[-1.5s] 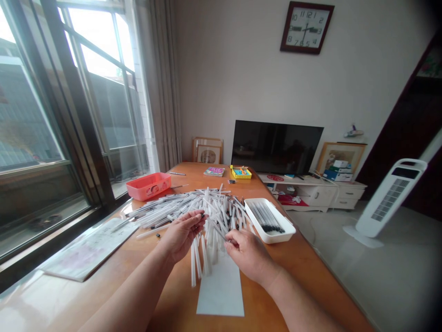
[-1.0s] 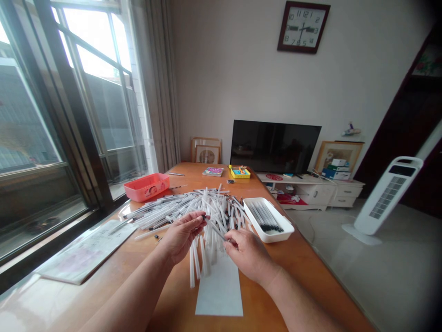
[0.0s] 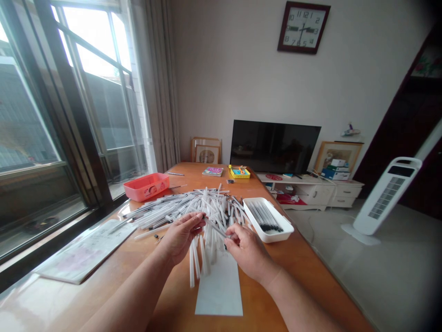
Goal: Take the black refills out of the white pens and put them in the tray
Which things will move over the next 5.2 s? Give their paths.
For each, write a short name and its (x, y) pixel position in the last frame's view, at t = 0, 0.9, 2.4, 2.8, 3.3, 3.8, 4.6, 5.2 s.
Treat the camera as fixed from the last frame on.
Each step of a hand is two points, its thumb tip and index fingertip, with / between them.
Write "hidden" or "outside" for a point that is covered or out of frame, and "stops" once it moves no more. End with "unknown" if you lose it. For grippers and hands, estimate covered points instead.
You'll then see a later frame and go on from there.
translucent white pen: (218, 231) (218, 227) (219, 229) (218, 229) (218, 234) (232, 243) (235, 240) (237, 225)
left hand: (202, 216)/(204, 216) (204, 218)/(202, 212) (203, 217)/(206, 216) (202, 217)/(204, 215) (203, 218)/(207, 218) (182, 213)/(184, 210) (172, 223)/(172, 226) (212, 230)/(214, 226)
right hand: (230, 240)/(227, 237) (228, 231)/(229, 239) (230, 227)/(227, 244) (224, 234)/(225, 239) (223, 236)/(220, 251) (227, 232)/(226, 240) (232, 227)/(230, 234) (240, 220)/(240, 222)

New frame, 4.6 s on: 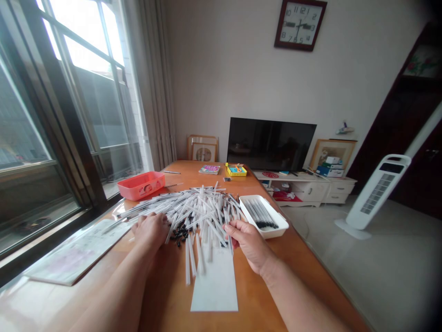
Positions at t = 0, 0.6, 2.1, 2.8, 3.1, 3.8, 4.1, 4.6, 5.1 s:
translucent white pen: (229, 238) (231, 223) (229, 224) (225, 220) (224, 221) (269, 205) hidden hidden hidden
left hand: (166, 222)/(166, 224) (207, 228)/(209, 224) (215, 235)/(217, 240) (210, 229)/(211, 232) (209, 230)/(211, 229) (199, 221)/(200, 217) (197, 220)/(197, 217) (179, 217)/(180, 215) (189, 225)/(190, 227)
right hand: (226, 225)/(224, 232) (234, 218)/(235, 220) (231, 220)/(230, 221) (235, 217)/(236, 212) (244, 212)/(241, 213) (279, 212)/(277, 212) (278, 215)/(276, 215) (274, 210)/(273, 208) (248, 215)/(246, 216)

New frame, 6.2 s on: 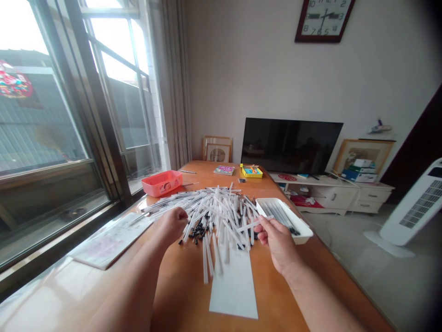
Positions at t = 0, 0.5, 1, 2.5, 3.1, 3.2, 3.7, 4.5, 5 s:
translucent white pen barrel: (252, 224) (249, 226) (250, 226) (250, 225) (250, 225) (250, 225) (252, 219) (250, 217) (239, 227)
thin black refill: hidden hidden hidden hidden hidden hidden (216, 209) (223, 211) (226, 218)
left hand: (186, 220)/(187, 221) (212, 237)/(209, 234) (204, 232)/(202, 232) (210, 226)/(210, 223) (207, 216)/(208, 220) (204, 212)/(205, 217) (198, 206)/(202, 209) (203, 205)/(206, 210) (207, 207)/(211, 212)
right hand: (261, 216)/(256, 222) (258, 217)/(254, 224) (260, 216)/(255, 224) (261, 215)/(255, 223) (261, 215)/(255, 223) (261, 216)/(256, 223) (266, 215)/(263, 216) (262, 216)/(259, 216) (248, 232)/(246, 227)

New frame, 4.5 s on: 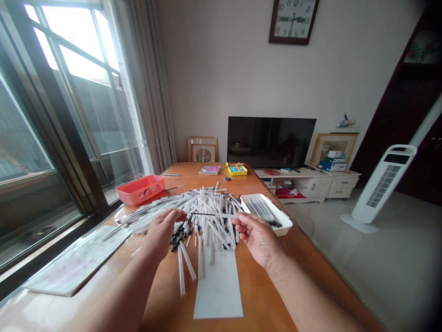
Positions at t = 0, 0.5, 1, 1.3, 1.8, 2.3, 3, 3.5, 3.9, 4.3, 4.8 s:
translucent white pen barrel: (233, 217) (222, 228) (216, 231) (216, 229) (218, 229) (221, 229) (222, 227) (222, 228) (220, 229) (217, 232) (215, 232)
left hand: (181, 211)/(186, 215) (186, 212)/(191, 217) (198, 219)/(206, 218) (197, 219)/(206, 215) (193, 218)/(196, 204) (179, 229)/(183, 228) (180, 228)/(184, 228) (181, 236)/(185, 233) (188, 221)/(188, 225) (192, 216)/(192, 221) (195, 218)/(195, 224)
right hand: (241, 215)/(239, 215) (228, 233)/(227, 228) (220, 238)/(221, 232) (220, 237)/(219, 235) (223, 236)/(221, 235) (225, 231)/(223, 230) (225, 231)/(224, 230) (226, 231)/(224, 230) (225, 233)/(222, 233) (223, 237)/(220, 238) (222, 238)/(219, 239)

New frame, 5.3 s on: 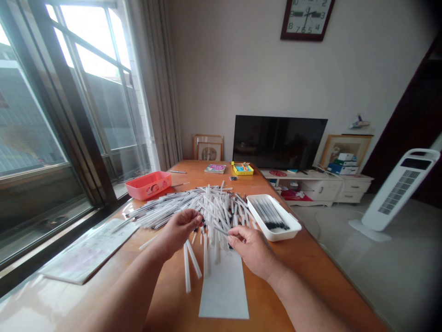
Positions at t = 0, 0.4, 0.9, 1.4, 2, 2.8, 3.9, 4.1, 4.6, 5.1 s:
left hand: (205, 217)/(203, 224) (205, 217)/(203, 224) (206, 217)/(202, 225) (206, 217)/(203, 226) (205, 217)/(203, 225) (208, 219)/(204, 227) (208, 216)/(205, 228) (207, 216)/(206, 224) (205, 216)/(207, 217) (206, 217)/(209, 215)
right hand: (230, 238)/(226, 239) (231, 239)/(227, 238) (230, 239)/(226, 239) (231, 238)/(227, 238) (230, 237)/(226, 239) (232, 231)/(232, 247) (231, 229)/(230, 245) (230, 235)/(232, 232) (231, 231)/(231, 232) (229, 232)/(230, 238)

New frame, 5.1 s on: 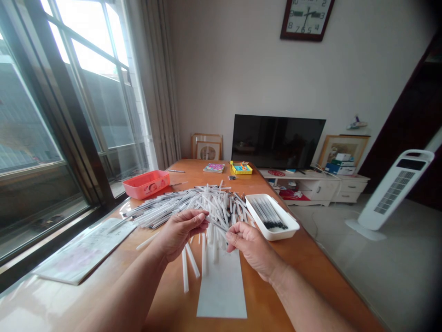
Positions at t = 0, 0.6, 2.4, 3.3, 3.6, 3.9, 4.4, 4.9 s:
translucent white pen barrel: (220, 227) (221, 227) (243, 238) stops
left hand: (204, 217)/(207, 215) (205, 217)/(208, 217) (179, 219)/(179, 218) (184, 228)/(191, 223) (189, 227)/(191, 219) (185, 229)/(192, 217) (187, 226)/(192, 221) (195, 210)/(197, 211)
right hand: (228, 231)/(229, 237) (227, 232)/(228, 240) (240, 221)/(240, 230) stops

